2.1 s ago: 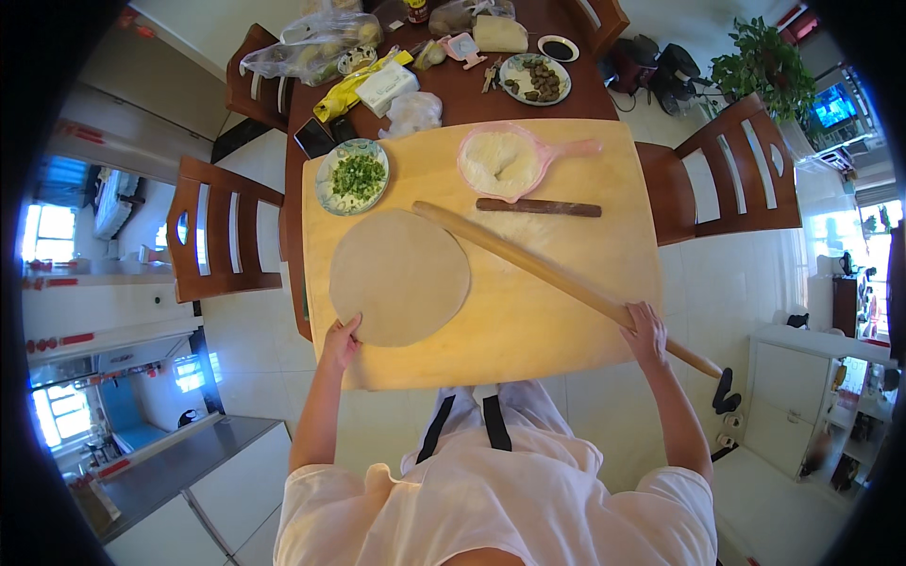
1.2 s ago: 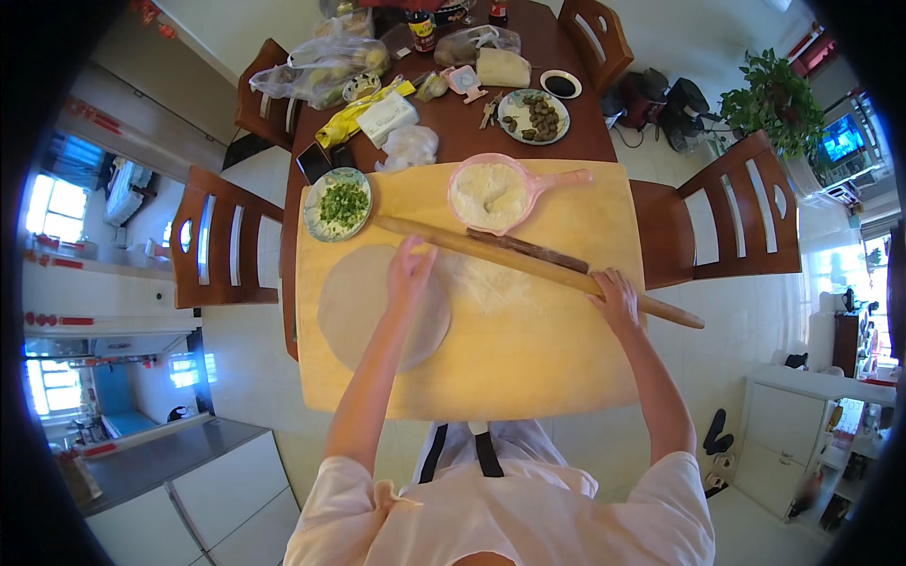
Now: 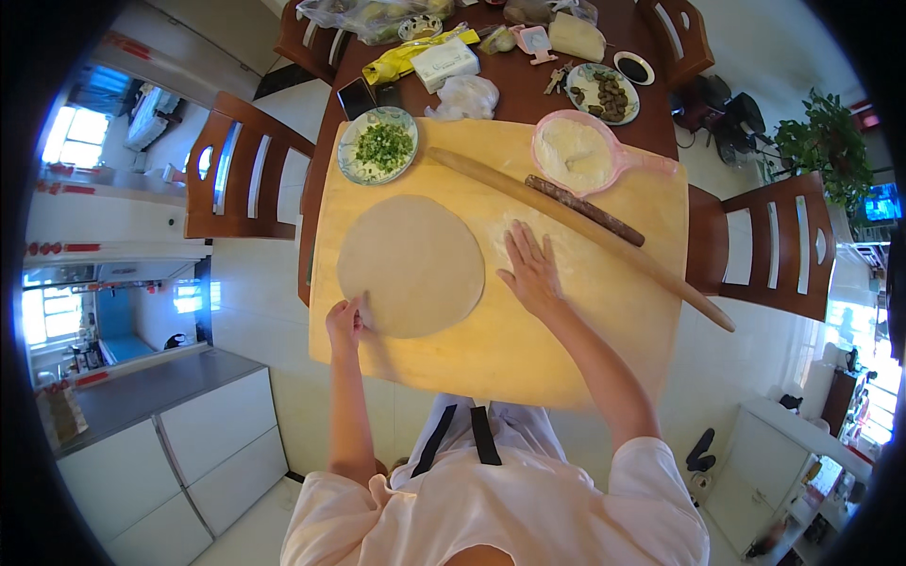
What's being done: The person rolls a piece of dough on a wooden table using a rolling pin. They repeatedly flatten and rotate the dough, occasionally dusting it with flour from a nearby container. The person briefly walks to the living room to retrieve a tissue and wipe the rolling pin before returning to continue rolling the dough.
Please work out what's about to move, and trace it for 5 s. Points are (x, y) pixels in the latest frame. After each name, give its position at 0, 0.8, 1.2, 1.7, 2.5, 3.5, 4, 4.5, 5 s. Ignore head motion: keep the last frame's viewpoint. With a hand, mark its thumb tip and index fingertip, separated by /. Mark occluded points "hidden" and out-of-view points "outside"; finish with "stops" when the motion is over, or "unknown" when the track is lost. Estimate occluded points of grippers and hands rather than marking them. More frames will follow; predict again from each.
round dough sheet: (412, 266) (252, 333) (269, 391) (474, 329) (468, 321) (480, 284) (477, 302) (478, 296) (480, 292)
long light wooden rolling pin: (595, 232) (595, 232) (595, 232) (595, 232) (595, 232) (577, 242) (468, 339) (474, 335) (474, 327)
left hand: (360, 299)/(354, 304) (243, 298)/(246, 286) (244, 335)/(248, 313) (404, 247)/(414, 246) (407, 320)/(402, 311) (448, 336)/(453, 331) (460, 353)/(473, 355) (457, 345)/(468, 321) (458, 334)/(467, 304)
right hand: (501, 275)/(509, 236) (494, 333)/(496, 299) (464, 313)/(470, 284) (583, 297)/(602, 262) (548, 321)/(553, 311) (606, 276)/(612, 250) (498, 354)/(493, 330) (472, 349)/(477, 321) (482, 344)/(491, 313)

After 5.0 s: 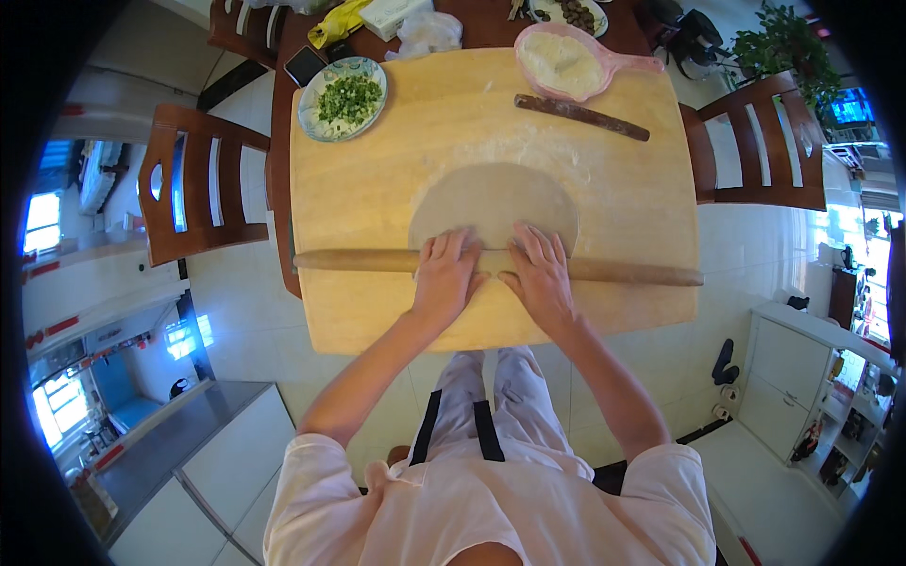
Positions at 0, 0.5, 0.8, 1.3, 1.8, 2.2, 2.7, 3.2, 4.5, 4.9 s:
round dough sheet: (494, 224) (491, 210) (492, 204) (490, 217) (493, 266) (494, 243) (492, 230) (491, 239) (492, 230) (493, 231)
long light wooden rolling pin: (497, 265) (496, 238) (500, 226) (499, 245) (501, 308) (498, 259) (500, 243) (502, 261) (504, 237) (504, 237)
left hand: (475, 281)/(478, 245) (483, 239)/(478, 201) (477, 226)/(460, 184) (454, 254)/(436, 214) (436, 325)/(429, 291) (487, 250)/(477, 218) (465, 232)/(443, 194) (443, 260)/(423, 226) (446, 220)/(426, 186) (431, 227)/(415, 193)
right hand: (505, 286)/(508, 247) (497, 227)/(509, 196) (515, 211)/(528, 176) (540, 232)/(546, 202) (548, 315)/(551, 287) (493, 245)/(497, 215) (517, 226)/(529, 188) (552, 240)/(559, 205) (536, 220)/(541, 186) (557, 222)/(562, 188)

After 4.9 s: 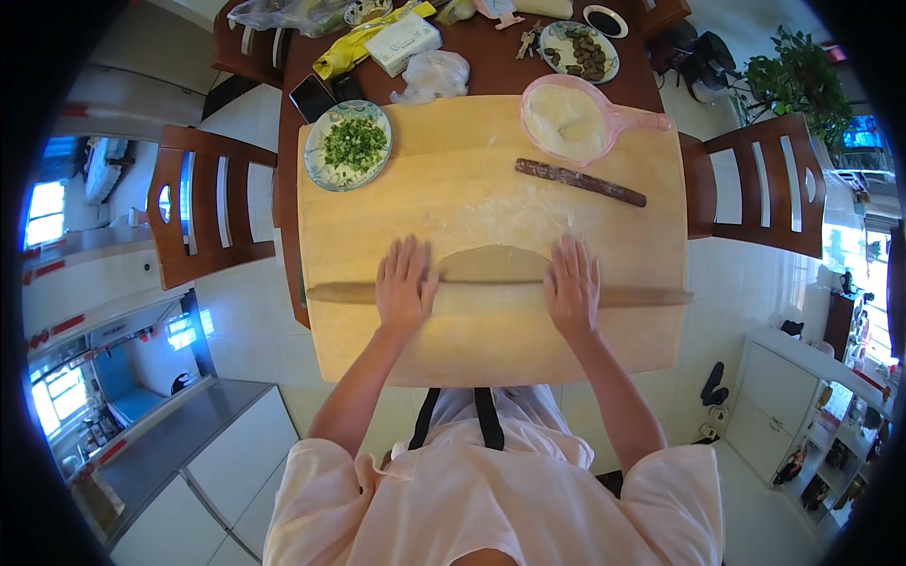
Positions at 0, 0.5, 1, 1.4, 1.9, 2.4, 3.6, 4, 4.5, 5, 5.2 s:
round dough sheet: (491, 280) (490, 282) (489, 267) (488, 264) (496, 299) (496, 314) (424, 277) (392, 305) (445, 279) (454, 282) (455, 294)
long light wooden rolling pin: (500, 296) (499, 280) (500, 272) (502, 268) (503, 321) (504, 363) (568, 309) (603, 245) (593, 254) (587, 224) (588, 225)
left hand: (434, 273)/(420, 239) (483, 276)/(480, 247) (455, 249)/(444, 217) (441, 248)/(427, 213) (445, 320)/(434, 284) (486, 260)/(474, 247) (363, 284)/(363, 277) (324, 304)/(319, 280) (513, 295)/(500, 270) (472, 322)/(468, 305) (470, 364)/(469, 353)
right hand: (552, 273)/(560, 241) (499, 275)/(500, 249) (521, 250)/(524, 219) (533, 244)/(542, 212) (548, 330)/(556, 299) (539, 385)/(542, 363) (639, 358)/(645, 341) (642, 336)/(654, 321) (641, 328)/(651, 312) (622, 271)/(631, 251) (560, 279)/(566, 255)

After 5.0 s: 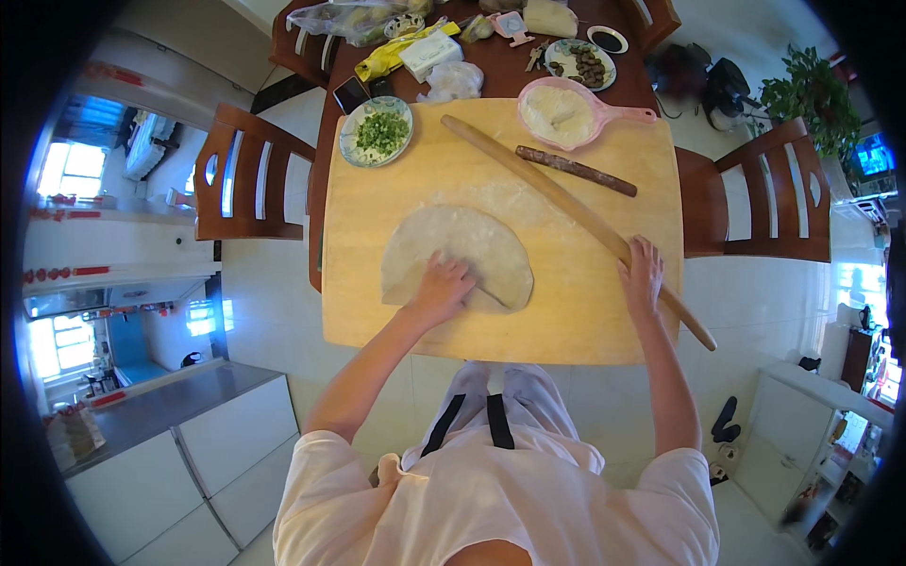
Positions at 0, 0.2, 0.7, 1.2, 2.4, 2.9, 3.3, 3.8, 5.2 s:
round dough sheet: (457, 259) (458, 272) (463, 275) (496, 261) (496, 261) (498, 261) (494, 253) (498, 248) (497, 243)
long light wooden rolling pin: (589, 222) (590, 223) (590, 223) (590, 223) (586, 223) (506, 299) (496, 291) (496, 293) (498, 285)
left hand: (470, 299)/(469, 283) (465, 341)/(465, 331) (401, 263)/(393, 261) (519, 307)/(511, 272) (466, 217)/(458, 205) (475, 327)/(483, 320) (474, 294)/(494, 299) (482, 306)/(494, 281) (484, 272)/(480, 240)
right hand: (620, 264)/(628, 243) (557, 265)/(562, 240) (514, 234)/(525, 228) (518, 293)/(519, 261) (598, 245)/(605, 220) (521, 314)/(516, 287) (533, 301)/(532, 282) (510, 311)/(508, 284) (490, 269)/(504, 237)

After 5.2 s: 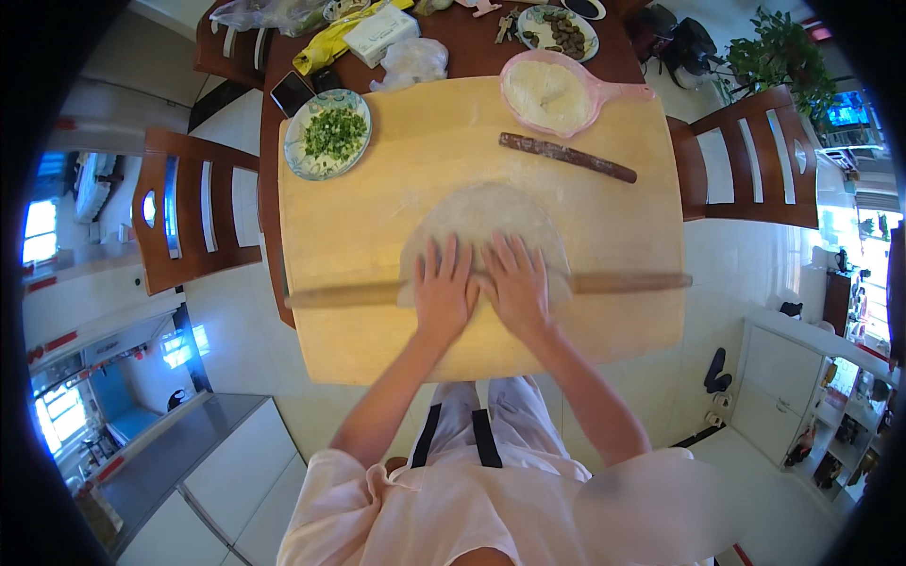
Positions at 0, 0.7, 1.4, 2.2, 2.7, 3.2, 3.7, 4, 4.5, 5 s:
round dough sheet: (486, 246) (489, 246) (484, 236) (489, 233) (491, 307) (487, 279) (485, 262) (486, 282) (490, 266) (491, 268)
long light wooden rolling pin: (488, 289) (492, 285) (487, 263) (489, 255) (493, 344) (491, 289) (494, 272) (495, 298) (494, 278) (494, 278)
left hand: (474, 281)/(466, 246) (441, 275)/(426, 240) (478, 257)/(459, 220) (420, 234)/(407, 205) (412, 323)/(403, 301) (482, 270)/(474, 238) (434, 237)/(416, 204) (422, 276)/(409, 244) (411, 243)/(395, 214) (470, 254)/(456, 220)
right hand: (482, 277)/(493, 239) (544, 248)/(554, 216) (507, 246)/(515, 214) (558, 220)/(570, 192) (574, 322)/(585, 301) (495, 267)/(502, 237) (533, 242)/(547, 209) (551, 276)/(562, 244) (567, 248)/(577, 218) (522, 251)/(531, 222)

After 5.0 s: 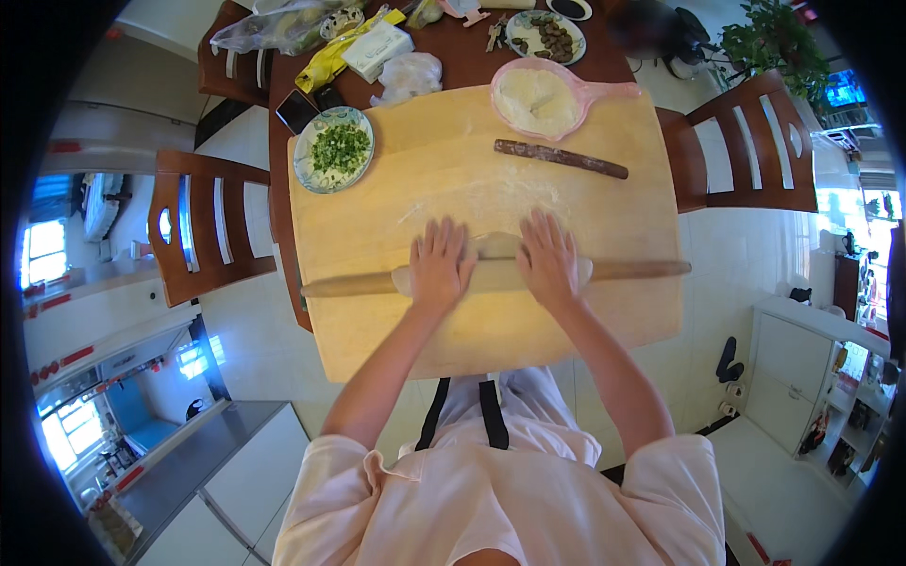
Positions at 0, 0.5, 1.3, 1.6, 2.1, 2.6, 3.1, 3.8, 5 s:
round dough sheet: (493, 267) (491, 278) (499, 262) (493, 246) (494, 261) (489, 278) (494, 288) (487, 298) (461, 238)
long light wooden rolling pin: (495, 276) (496, 294) (498, 268) (493, 247) (496, 268) (500, 290) (498, 311) (492, 343) (567, 355)
left hand: (472, 255)/(458, 224) (445, 278)/(432, 245) (442, 245)/(433, 214) (487, 221)/(474, 191) (446, 239)/(429, 208) (431, 278)/(418, 247) (427, 299)/(413, 271) (480, 243)/(466, 237) (394, 204)/(391, 204)
right hand: (522, 249)/(528, 221) (548, 268)/(551, 236) (550, 239)/(556, 211) (510, 215)/(522, 189) (534, 239)/(545, 210) (548, 270)/(557, 243) (556, 319)/(566, 287) (565, 362)/(565, 344) (644, 391)/(647, 372)

